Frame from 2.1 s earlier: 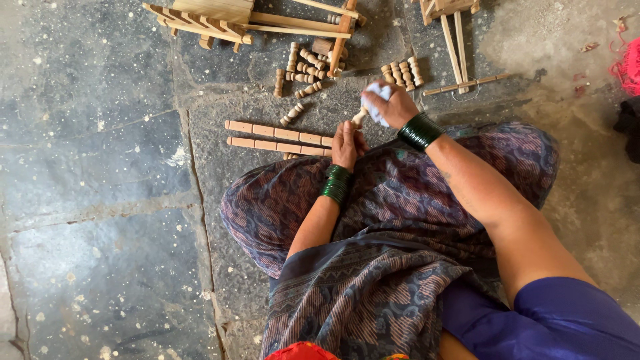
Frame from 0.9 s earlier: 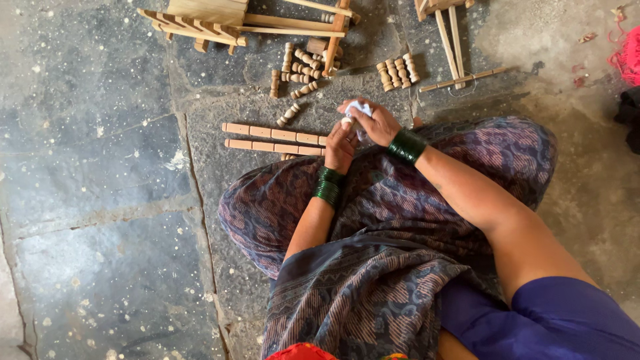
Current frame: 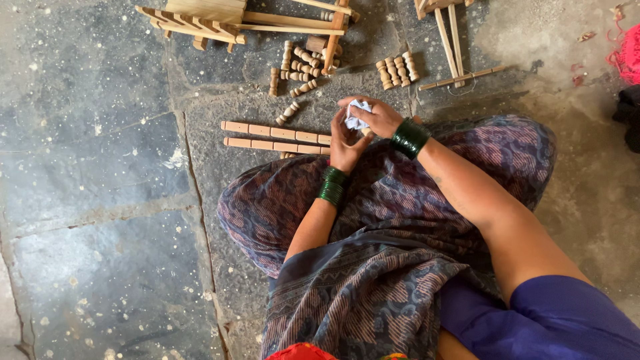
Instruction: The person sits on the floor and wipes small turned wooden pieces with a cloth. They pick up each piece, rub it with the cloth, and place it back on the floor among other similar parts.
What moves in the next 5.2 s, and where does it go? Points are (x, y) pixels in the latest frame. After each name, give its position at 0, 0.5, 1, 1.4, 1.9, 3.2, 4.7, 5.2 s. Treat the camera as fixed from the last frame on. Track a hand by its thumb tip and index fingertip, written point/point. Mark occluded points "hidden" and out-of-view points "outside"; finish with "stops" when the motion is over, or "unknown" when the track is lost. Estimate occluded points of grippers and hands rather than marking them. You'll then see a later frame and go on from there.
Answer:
pale blue cloth: (357, 114) (358, 119) (356, 118) (367, 103) (367, 103) (362, 112) (367, 117) (371, 117)
small turned wooden spindle: (364, 129) (348, 121) (346, 130) (356, 119) (349, 117) (343, 120) (348, 115) (343, 117)
left hand: (371, 136)/(345, 108) (365, 136)/(334, 108) (362, 133)/(328, 106) (362, 127)/(345, 105) (344, 115)/(349, 109) (339, 119)/(346, 113) (351, 125)/(344, 111) (336, 120)/(331, 110)
right hand: (352, 109)/(342, 106) (351, 118)/(348, 113) (350, 119)/(342, 116) (361, 96)/(357, 89) (360, 105)/(356, 98) (353, 114)/(351, 107) (352, 113)/(349, 103) (356, 121)/(355, 108)

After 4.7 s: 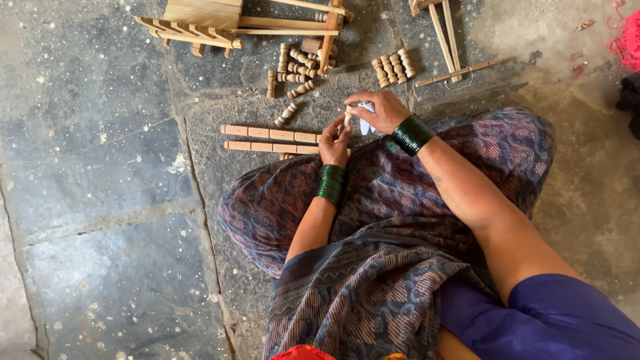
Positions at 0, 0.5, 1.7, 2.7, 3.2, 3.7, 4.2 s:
pale blue cloth: (366, 116) (371, 115) (372, 108) (430, 76) (426, 84) (416, 75) (321, 119)
small turned wooden spindle: (348, 115) (343, 117) (343, 110) (420, 51) (416, 61) (411, 53) (413, 59)
left hand: (351, 124)/(344, 111) (336, 120)/(330, 111) (340, 118)/(345, 120) (354, 133)/(360, 126) (359, 136)/(364, 128) (377, 138)/(380, 132) (397, 145)/(393, 142)
right hand: (351, 112)/(348, 103) (356, 120)/(354, 107) (356, 113)/(357, 100) (419, 57)/(433, 57) (412, 71)/(428, 66) (401, 64)/(407, 53) (323, 122)/(306, 124)

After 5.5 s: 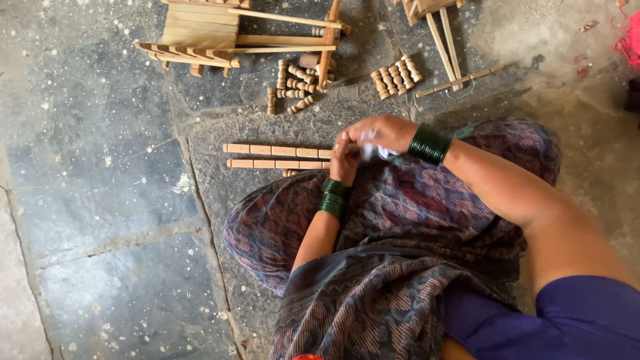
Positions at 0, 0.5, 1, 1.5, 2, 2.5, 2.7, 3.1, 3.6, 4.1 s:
pale blue cloth: (372, 147) (364, 125) (359, 128) (365, 123) (365, 128) (369, 154) (372, 147) (385, 110) (374, 116) (373, 116)
small turned wooden spindle: (350, 148) (357, 149) (342, 149) (355, 149) (348, 147) (356, 143) (358, 142) (357, 135) stops
left hand: (343, 132)/(354, 128) (365, 143)/(362, 129) (356, 139)/(357, 136) (370, 139)/(362, 119) (359, 144)/(355, 122) (358, 138)/(349, 118) (348, 136)/(360, 119) (349, 137)/(357, 121) (339, 136)/(357, 125) (344, 134)/(359, 124)
right hand: (364, 141)/(358, 140) (366, 114)/(360, 98) (371, 140)/(370, 128) (370, 137)/(376, 125) (375, 134)/(362, 119) (368, 162)/(359, 145) (372, 157)/(361, 142) (382, 120)/(383, 105) (376, 117)/(376, 112) (375, 121)/(371, 106)

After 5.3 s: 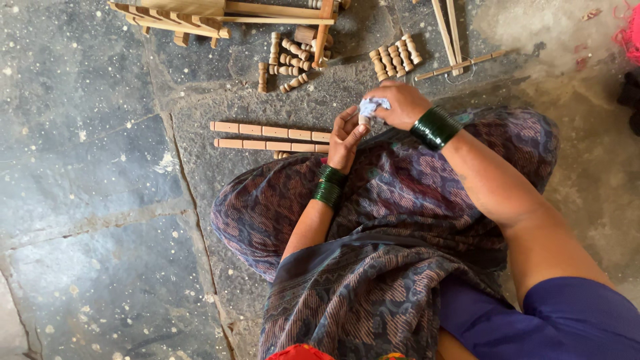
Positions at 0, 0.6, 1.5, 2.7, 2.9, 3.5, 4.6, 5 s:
pale blue cloth: (372, 107) (372, 117) (370, 109) (370, 117) (373, 113) (375, 113) (385, 133) (373, 107)
small turned wooden spindle: (363, 120) (368, 128) (357, 121) (351, 119) (351, 119) (353, 118) (370, 134) (350, 116)
left hand: (363, 126)/(355, 107) (378, 138)/(359, 105) (355, 120)/(356, 107) (335, 115)/(358, 111) (335, 115)/(357, 112) (333, 116)/(356, 111) (359, 122)/(376, 131) (333, 116)/(356, 117)
right hand: (373, 114)/(364, 100) (374, 116)/(363, 108) (375, 113)/(362, 100) (373, 125)/(367, 112) (370, 120)/(365, 109) (374, 122)/(368, 110) (388, 140)/(380, 141) (371, 111)/(366, 104)

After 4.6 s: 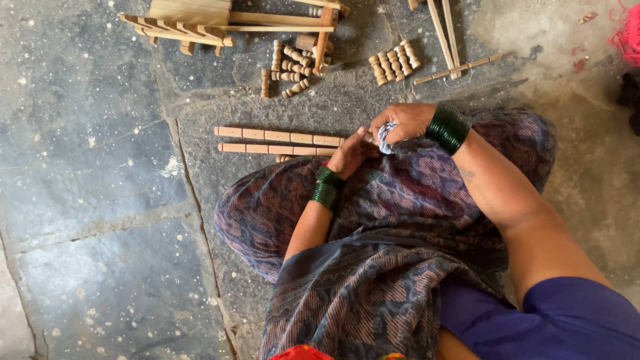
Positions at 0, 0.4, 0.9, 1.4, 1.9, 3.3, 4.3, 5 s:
pale blue cloth: (386, 137) (374, 112) (366, 117) (377, 109) (373, 118) (371, 110) (365, 123) (377, 117)
small turned wooden spindle: (371, 138) (352, 121) (350, 122) (360, 127) (363, 131) (359, 130) (355, 130) (360, 123)
left hand: (360, 127)/(377, 135) (335, 121)/(358, 122) (338, 119)/(357, 115) (369, 139)/(349, 108) (372, 143)/(355, 108) (379, 139)/(349, 109) (380, 145)/(341, 105) (383, 140)/(351, 101)
right hand: (389, 144)/(382, 145) (372, 116)/(367, 109) (365, 122)/(362, 112) (379, 115)/(369, 110) (378, 125)/(358, 114) (369, 117)/(361, 112) (361, 140)/(364, 124) (367, 124)/(364, 113)

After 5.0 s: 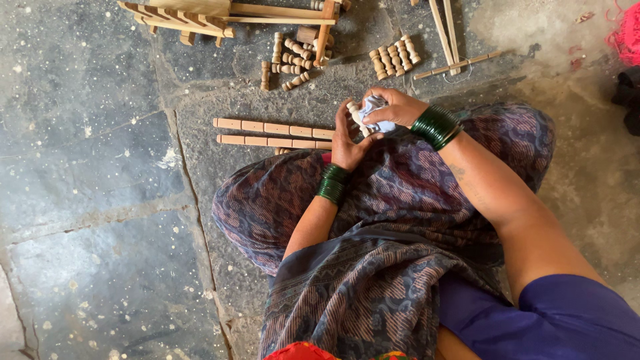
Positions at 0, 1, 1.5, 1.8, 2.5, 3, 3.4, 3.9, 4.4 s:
left hand: (382, 136)/(350, 97) (376, 135)/(349, 100) (369, 135)/(348, 98) (371, 138)/(347, 100) (372, 137)/(347, 102) (372, 131)/(347, 102) (370, 127)/(336, 93) (374, 132)/(344, 99) (365, 126)/(344, 100)

